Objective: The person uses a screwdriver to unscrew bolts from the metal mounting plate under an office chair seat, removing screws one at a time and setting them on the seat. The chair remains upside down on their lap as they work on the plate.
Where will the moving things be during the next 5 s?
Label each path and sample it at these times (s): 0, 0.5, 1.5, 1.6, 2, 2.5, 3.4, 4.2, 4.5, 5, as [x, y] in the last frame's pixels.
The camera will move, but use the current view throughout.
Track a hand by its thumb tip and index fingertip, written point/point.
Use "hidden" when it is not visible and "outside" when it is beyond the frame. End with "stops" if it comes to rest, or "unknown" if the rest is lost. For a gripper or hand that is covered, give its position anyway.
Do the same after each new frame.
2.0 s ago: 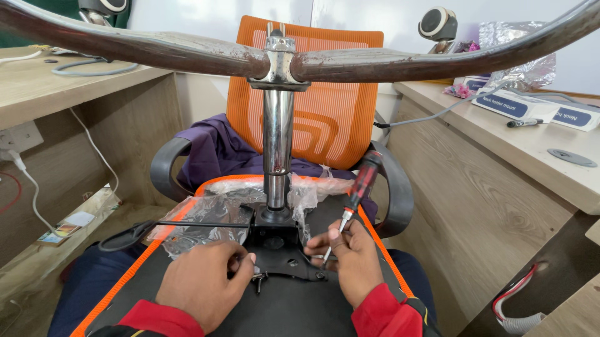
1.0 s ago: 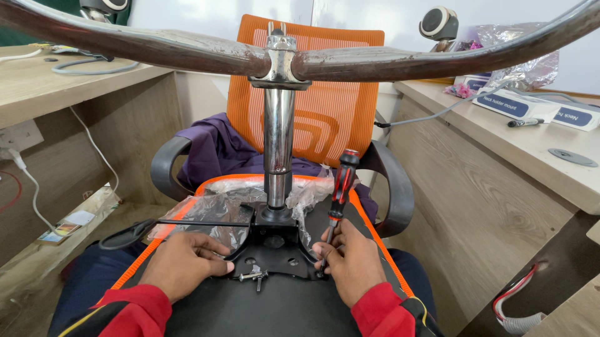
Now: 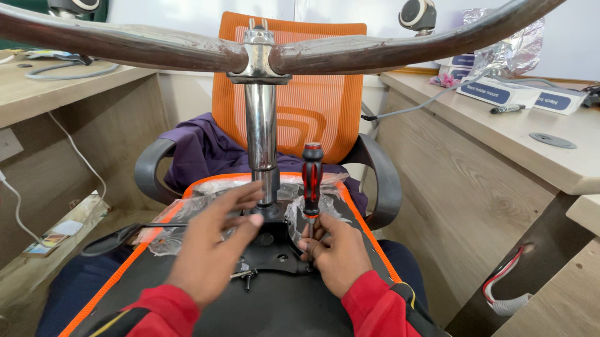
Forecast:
red and black screwdriver: [311, 192] [308, 194] [308, 190] [309, 190] [312, 192] [293, 191] [322, 198] [333, 201] [325, 205] [318, 199]
left hand: [253, 221]/[255, 188] [307, 198]/[318, 180] [308, 201]/[323, 203] [309, 201]/[323, 198] [312, 201]/[320, 211] [298, 197]/[303, 190] [309, 270]/[306, 262] [316, 270]/[309, 259] [316, 271]/[309, 261] [313, 271]/[303, 267]
right hand: [302, 241]/[305, 238] [303, 246]/[309, 242] [311, 247]/[309, 242] [310, 247]/[307, 242] [313, 250]/[310, 242] [330, 192]/[338, 176] [327, 132]/[320, 155] [344, 138]/[336, 149] [342, 138]/[327, 157] [324, 140]/[317, 160]

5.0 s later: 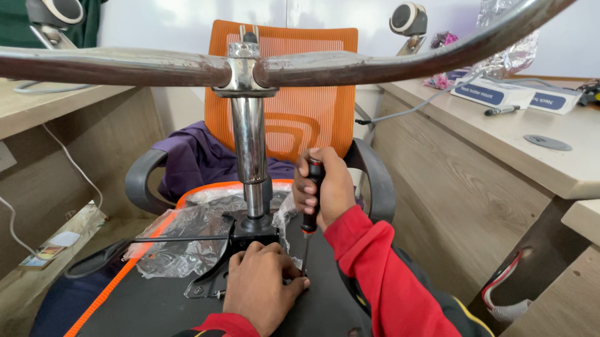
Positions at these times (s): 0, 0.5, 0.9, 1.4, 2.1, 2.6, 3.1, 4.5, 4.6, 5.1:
red and black screwdriver: [310, 212] [309, 209] [300, 212] [323, 207] [319, 203] [324, 204] [317, 205] [320, 202] [323, 203] [325, 202]
right hand: [315, 151]/[309, 171] [315, 146]/[307, 162] [310, 147]/[285, 179] [298, 254]/[306, 245] [308, 254]/[305, 243] [308, 251]/[309, 238] [302, 256]/[311, 239] [301, 252]/[309, 249] [305, 254]/[311, 233] [301, 253]/[305, 246]

